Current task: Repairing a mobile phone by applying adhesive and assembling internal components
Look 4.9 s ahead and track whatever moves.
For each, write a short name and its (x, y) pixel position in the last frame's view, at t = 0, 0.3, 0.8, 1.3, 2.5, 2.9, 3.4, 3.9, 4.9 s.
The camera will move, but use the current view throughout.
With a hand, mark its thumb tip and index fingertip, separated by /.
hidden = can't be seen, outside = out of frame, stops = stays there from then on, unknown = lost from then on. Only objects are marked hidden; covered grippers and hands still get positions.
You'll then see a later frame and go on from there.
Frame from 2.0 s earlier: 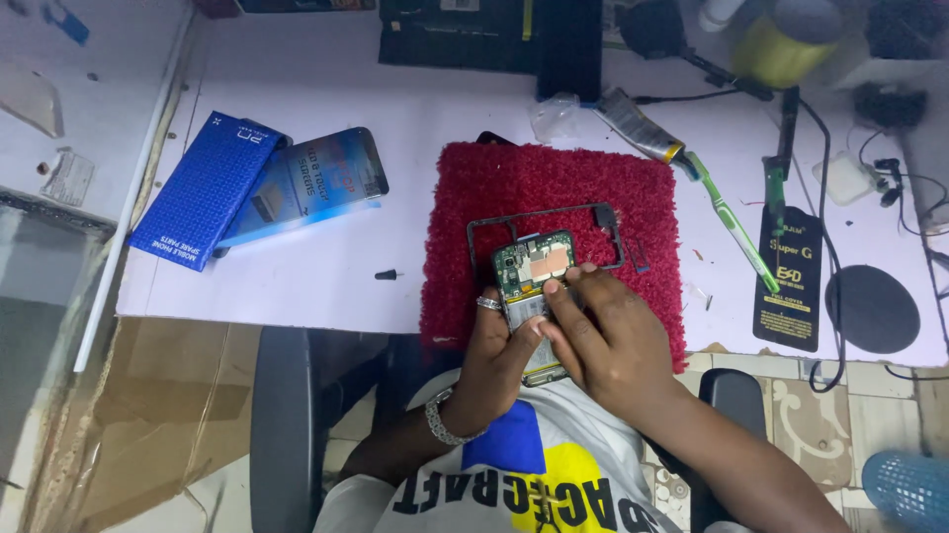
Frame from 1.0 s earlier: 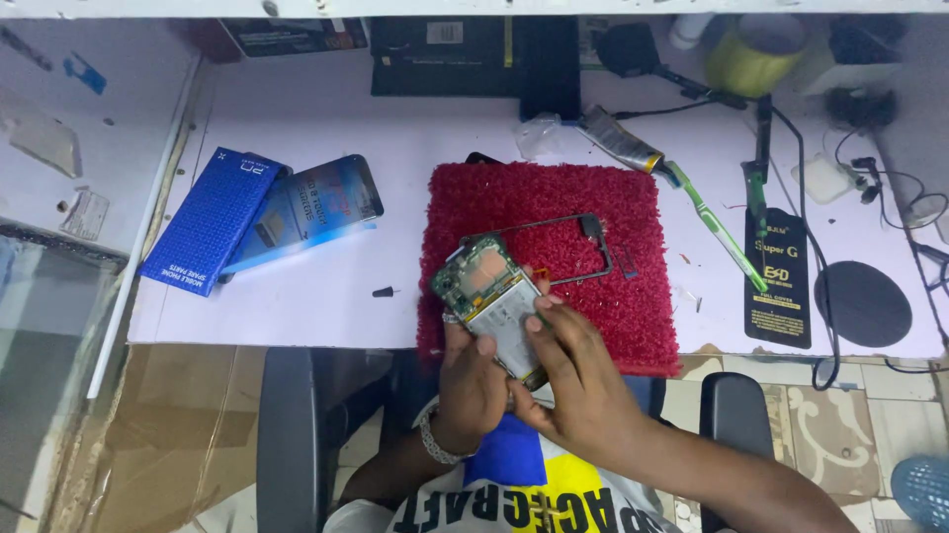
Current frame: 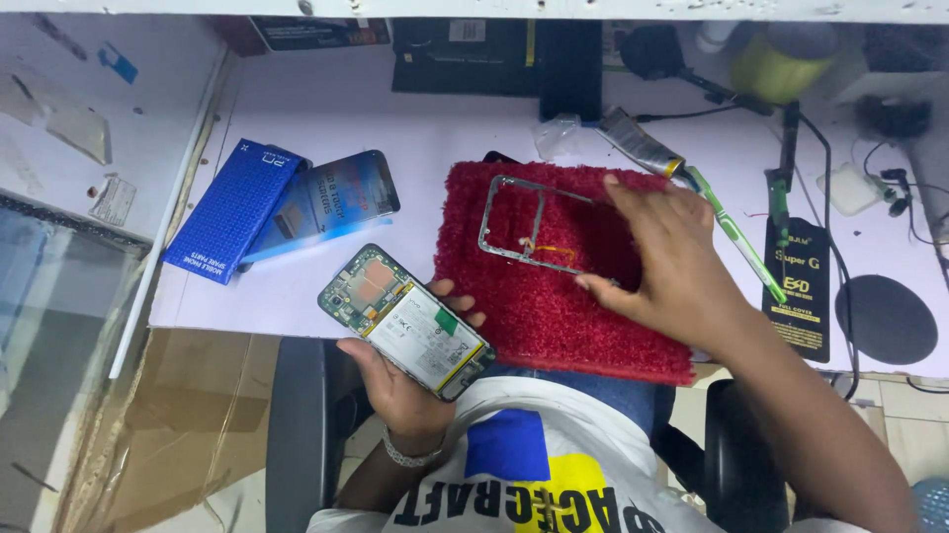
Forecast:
opened smartphone with exposed battery and circuit board: (405, 323) (423, 315) (485, 307) stops
dark phone mid-frame with orange flex cable: (556, 231) (559, 257) (508, 307) (505, 319) (510, 324) (505, 328) (503, 327) (514, 383) (492, 387)
left hand: (342, 345)/(412, 275) (364, 337)/(428, 266) (430, 328)/(471, 255) (422, 336)/(490, 251) (430, 335)/(483, 254) (431, 341)/(468, 260) (435, 337)/(470, 259) (437, 332)/(491, 253) (442, 346)/(511, 260)
right hand: (581, 285)/(605, 180) (569, 316)/(617, 235) (514, 373)/(559, 292) (516, 371)/(542, 304) (510, 352)/(529, 314) (532, 336)/(526, 321) (523, 348)/(533, 292) (513, 393)/(504, 366) (494, 370)/(493, 358)

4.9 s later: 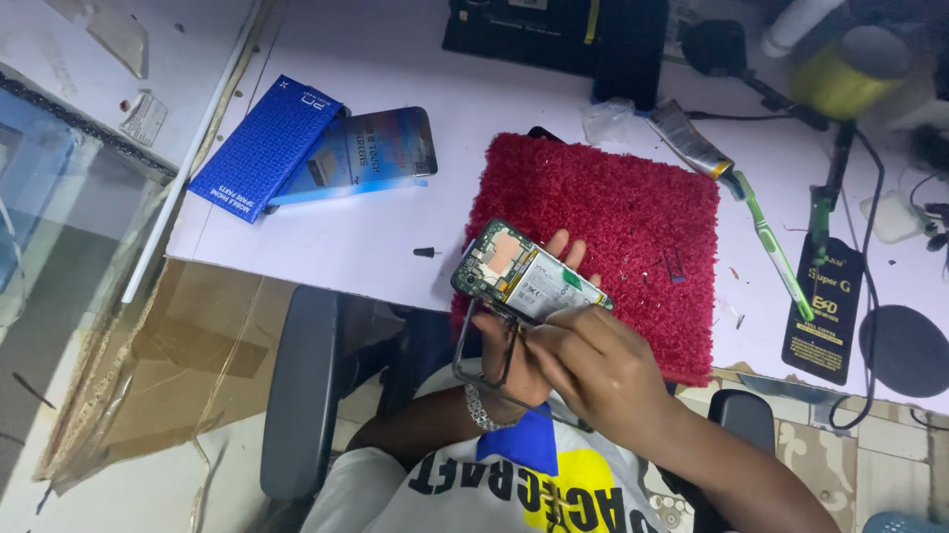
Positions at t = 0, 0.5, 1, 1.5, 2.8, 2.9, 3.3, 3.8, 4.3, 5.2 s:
opened smartphone with exposed battery and circuit board: (531, 286) (529, 283) (529, 283) (530, 290) (572, 274) (570, 262) (571, 229) (569, 232) stops
dark phone mid-frame with orange flex cable: (526, 366) (524, 369) (518, 362) (520, 364) (573, 318) (568, 307) (574, 299) (570, 304) (572, 309) (570, 322)
left hand: (480, 318)/(554, 241) (483, 315)/(557, 242) (486, 321)/(554, 249) (474, 346)/(534, 255) (535, 275)/(552, 233) (499, 236)/(545, 217) (506, 247)/(517, 205) (507, 240)/(524, 198) (508, 243)/(527, 202) (508, 252)/(521, 209)
right hand: (530, 349)/(531, 337) (535, 346)/(534, 327) (526, 334)/(525, 329) (529, 307)/(517, 303) (570, 277)/(576, 248) (567, 274)/(571, 246) (563, 286)/(567, 265) (563, 275)/(557, 254) (568, 275)/(555, 257) (553, 299)/(548, 265)

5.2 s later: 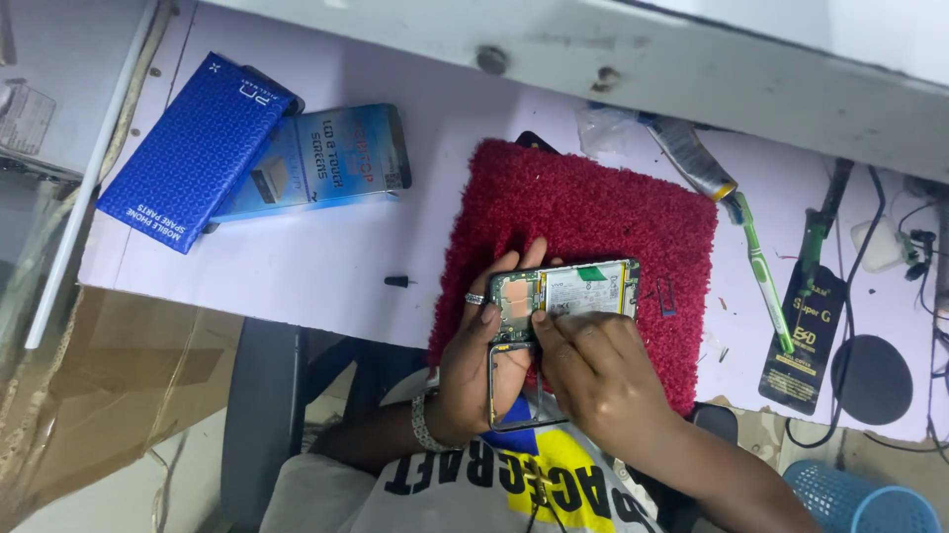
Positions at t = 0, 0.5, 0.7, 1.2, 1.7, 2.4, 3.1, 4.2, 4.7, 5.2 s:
dark phone mid-frame with orange flex cable: (559, 383) (559, 384) (558, 384) (557, 383) (556, 381) (556, 381) (571, 361) (571, 327) (559, 310) (561, 311)
left hand: (494, 312)/(510, 259) (495, 314)/(512, 262) (496, 314)/(512, 262) (494, 316)/(510, 266) (493, 315)/(509, 264) (492, 315)/(513, 269) (491, 304)/(511, 256) (475, 297)/(508, 252) (484, 310)/(507, 252) (492, 302)/(509, 258)
right hand: (541, 352)/(537, 317) (550, 347)/(546, 318) (550, 348)/(545, 320) (551, 351)/(541, 319) (562, 357)/(540, 321) (559, 358)/(536, 317) (615, 407)/(595, 363) (652, 325)/(644, 312) (607, 273)/(598, 268) (603, 270)/(594, 262)

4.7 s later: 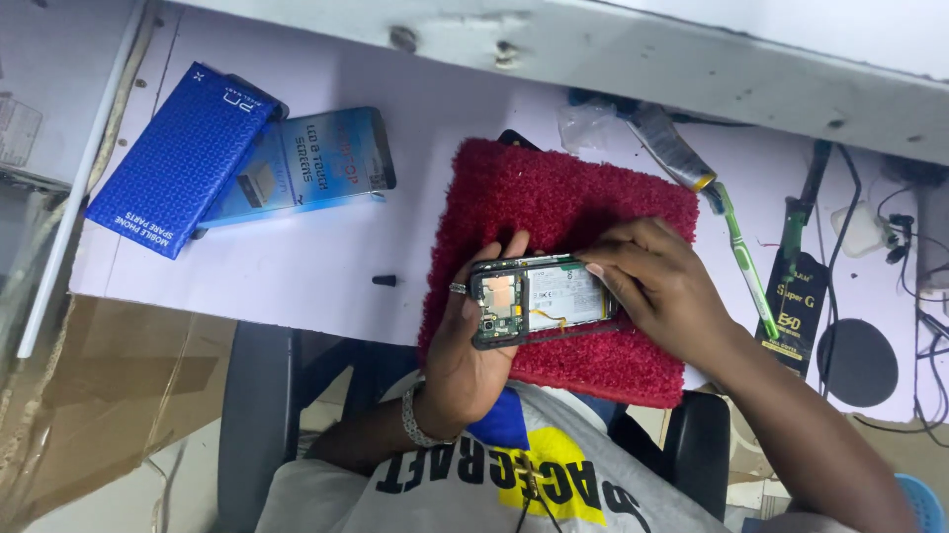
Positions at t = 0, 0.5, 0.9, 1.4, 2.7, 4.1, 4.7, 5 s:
opened smartphone with exposed battery and circuit board: (546, 296) (549, 299) (549, 298) (552, 297) (545, 299) (542, 313) (526, 315) (537, 340)
dark phone mid-frame with orange flex cable: (546, 301) (548, 302) (549, 300) (552, 299) (545, 299) (542, 313) (556, 315) (589, 339)
left hand: (471, 302)/(493, 245) (479, 294)/(495, 250) (474, 295)/(493, 253) (473, 291)/(492, 253) (442, 296)/(464, 255) (454, 293)/(493, 243) (534, 362)/(505, 255) (582, 424)/(511, 277)
right hand: (591, 263)/(582, 258) (587, 260)/(578, 252) (588, 256)/(581, 252) (603, 253)/(574, 234) (642, 287)/(609, 268) (546, 358)/(570, 259) (557, 389)/(600, 268) (646, 405)/(635, 283)

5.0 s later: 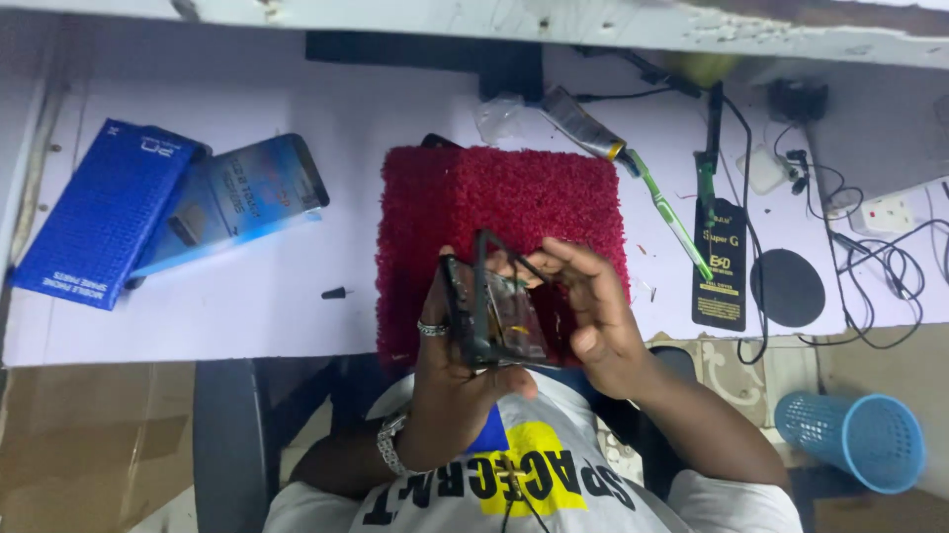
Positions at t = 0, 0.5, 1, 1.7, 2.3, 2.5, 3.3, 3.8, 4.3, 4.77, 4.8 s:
opened smartphone with exposed battery and circuit board: (477, 314) (492, 331) (517, 386) (512, 402) (555, 395) (553, 388) (510, 293) (488, 291) stops
dark phone mid-frame with orange flex cable: (519, 301) (541, 316) (624, 296) (623, 301) (619, 287) (617, 283) (514, 286) (488, 291) stops
left hand: (531, 382)/(444, 262) (533, 405)/(450, 270) (587, 440)/(470, 336) (583, 455)/(495, 320) (599, 422)/(504, 341) (598, 421)/(501, 334) (493, 340)/(500, 266) (455, 320)/(480, 233) (448, 307)/(477, 234) (436, 295)/(471, 227) (435, 295)/(471, 227)
right hand: (576, 346)/(554, 243) (552, 384)/(584, 261) (625, 383)/(589, 260) (632, 385)/(581, 266) (640, 355)/(570, 260) (638, 352)/(568, 257) (526, 355)/(585, 265) (497, 357)/(541, 272) (532, 331)/(567, 259) (559, 297)/(536, 272) (559, 297)/(536, 274)

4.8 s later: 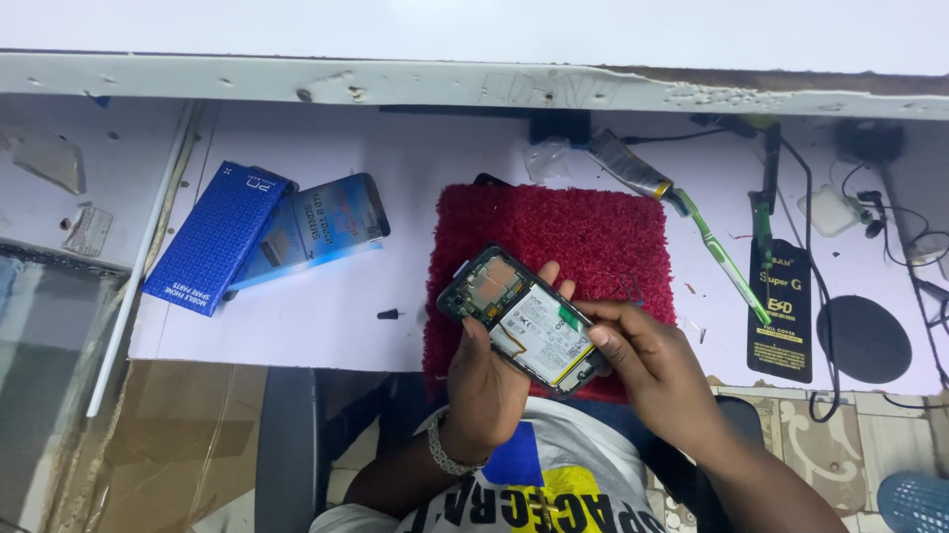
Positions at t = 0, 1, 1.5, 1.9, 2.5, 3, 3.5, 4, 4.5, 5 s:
opened smartphone with exposed battery and circuit board: (526, 321) (526, 317) (525, 319) (516, 311) (506, 314) (500, 308) (503, 311) (503, 318) (537, 330) (513, 369)
dark phone mid-frame with orange flex cable: (526, 321) (526, 317) (525, 319) (516, 311) (506, 314) (500, 308) (503, 311) (503, 318) (540, 330) (513, 372)
left hand: (474, 321)/(511, 261) (447, 306)/(529, 262) (447, 306)/(545, 268) (468, 304)/(533, 265) (452, 312)/(517, 267) (424, 307)/(467, 248) (443, 313)/(482, 256) (452, 333)/(509, 271) (491, 345)/(486, 270) (503, 377)/(496, 346)
right hand: (596, 331)/(575, 308) (529, 388)/(562, 300) (527, 373)/(547, 307) (517, 382)/(539, 312) (523, 411)/(532, 333) (559, 395)/(583, 293) (575, 355)/(560, 329) (532, 407)/(569, 306) (570, 388)/(545, 321) (554, 392)/(560, 319)

